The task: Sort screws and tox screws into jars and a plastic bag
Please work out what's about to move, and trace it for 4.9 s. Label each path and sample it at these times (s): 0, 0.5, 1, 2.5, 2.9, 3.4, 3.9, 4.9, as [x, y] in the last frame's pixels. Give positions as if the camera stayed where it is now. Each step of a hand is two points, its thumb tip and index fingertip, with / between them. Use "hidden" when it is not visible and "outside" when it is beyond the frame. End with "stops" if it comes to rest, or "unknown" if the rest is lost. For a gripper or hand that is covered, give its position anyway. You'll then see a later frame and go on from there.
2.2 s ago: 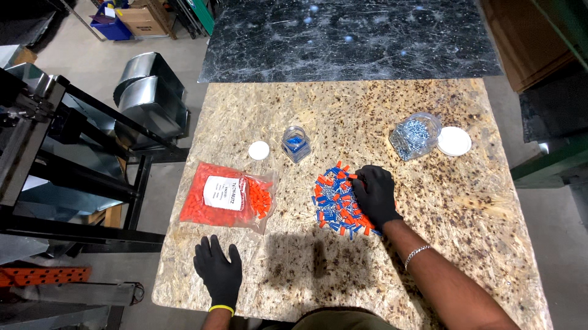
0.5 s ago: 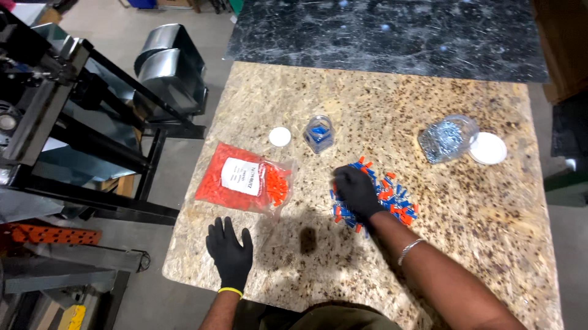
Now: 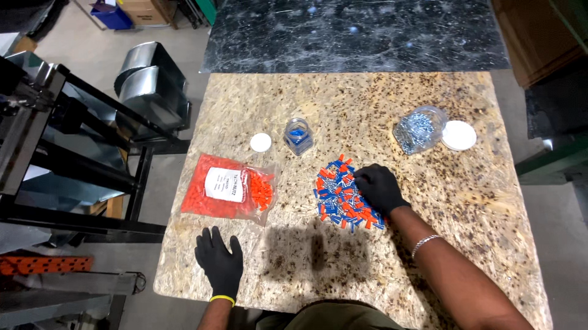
right hand: [358, 177]/[355, 178] [353, 179]/[354, 180] [366, 165]/[361, 166] [450, 121]/[446, 117] [357, 176]/[354, 179] [352, 178]/[356, 182] [358, 184]/[360, 188] [360, 193]/[360, 191]

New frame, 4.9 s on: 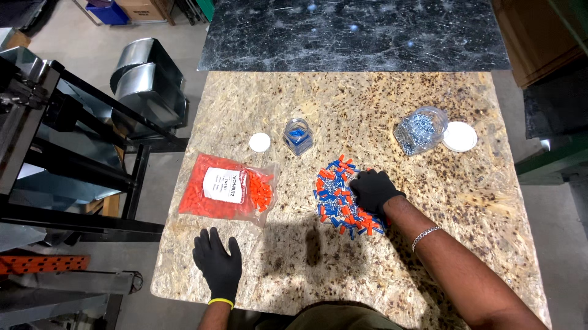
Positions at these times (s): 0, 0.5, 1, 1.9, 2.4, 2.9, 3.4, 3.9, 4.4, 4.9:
pinch of silver screws: hidden hidden [355, 185] [366, 168] hidden hidden hidden hidden hidden hidden
blue plastic wall anchor: hidden hidden hidden hidden hidden hidden hidden hidden [361, 159] [327, 148]
right hand: [359, 195]/[359, 193] [365, 198]/[366, 200] [360, 184]/[355, 182] [369, 162]/[367, 160] [431, 121]/[431, 111] [361, 158]/[357, 166] [348, 169]/[353, 176] [354, 168]/[350, 170] [361, 162]/[356, 159] [325, 150]/[326, 152]

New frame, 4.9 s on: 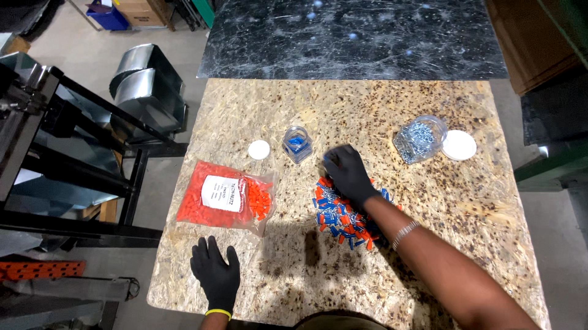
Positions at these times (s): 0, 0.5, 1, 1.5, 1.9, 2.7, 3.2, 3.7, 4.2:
pile of mixed screws, blue anchors and orange connectors: [352, 213] [352, 213] [352, 213] [352, 213] [352, 213] [366, 205] [365, 205] [358, 214] [363, 215]
right hand: [325, 159]/[327, 161] [317, 142]/[315, 133] [372, 172]/[366, 171] [373, 190]/[375, 195] [373, 190]/[373, 186] [323, 221]/[317, 200] [342, 202]/[347, 204] [324, 190]/[323, 174] [355, 175]/[358, 170]

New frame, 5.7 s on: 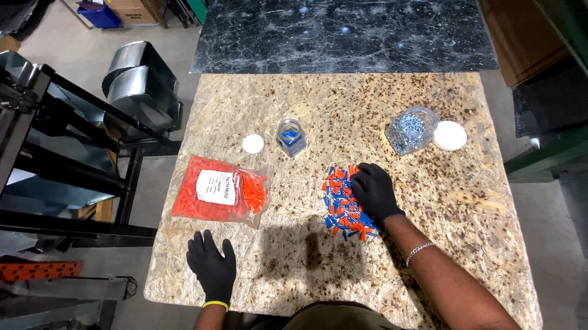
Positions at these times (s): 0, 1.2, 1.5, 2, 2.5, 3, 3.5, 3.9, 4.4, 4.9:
blue plastic wall anchor: hidden hidden hidden hidden hidden [356, 165] [360, 163] [317, 142] hidden hidden
right hand: [352, 180]/[352, 179] [296, 127]/[294, 122] [330, 127]/[327, 124] [355, 176]/[355, 181] [350, 186]/[355, 194] [360, 171]/[356, 165] [365, 165]/[362, 167] [322, 143]/[323, 138] [316, 128]/[314, 125] [363, 167]/[360, 175]

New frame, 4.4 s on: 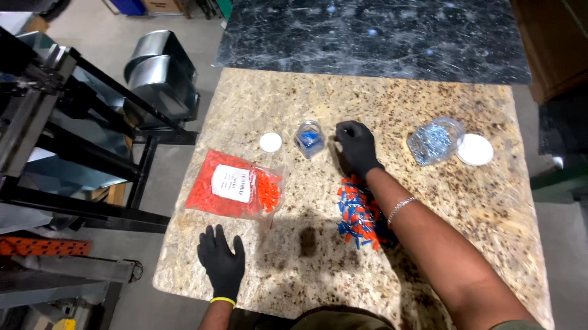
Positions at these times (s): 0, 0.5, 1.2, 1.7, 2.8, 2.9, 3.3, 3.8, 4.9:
orange wire connector: hidden hidden hidden hidden hidden hidden hidden [369, 181] [351, 177]
right hand: [337, 131]/[335, 127] [383, 175]/[379, 182] [375, 194]/[385, 201] [371, 184]/[373, 177] [309, 189]/[311, 194] [337, 179]/[337, 185] [381, 184]/[379, 188] [370, 186]/[367, 176] [355, 186]/[347, 177]

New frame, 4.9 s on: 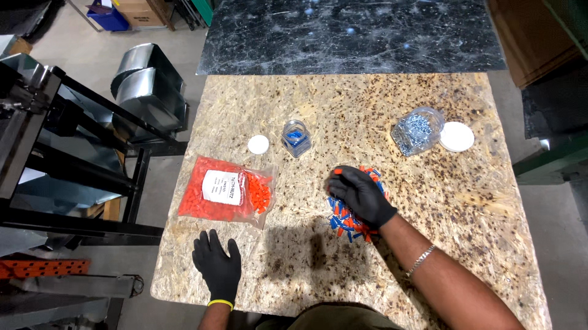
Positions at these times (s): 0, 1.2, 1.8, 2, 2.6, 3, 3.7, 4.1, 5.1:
pinch of silver screws: hidden hidden hidden hidden hidden hidden [356, 173] [400, 149] hidden
right hand: [341, 179]/[334, 171] [381, 173]/[377, 173] [371, 183]/[368, 183] [362, 186]/[360, 185] [352, 186]/[359, 189] [350, 186]/[352, 184] [355, 177]/[354, 177] [389, 145]/[388, 148] [347, 180]/[352, 186]

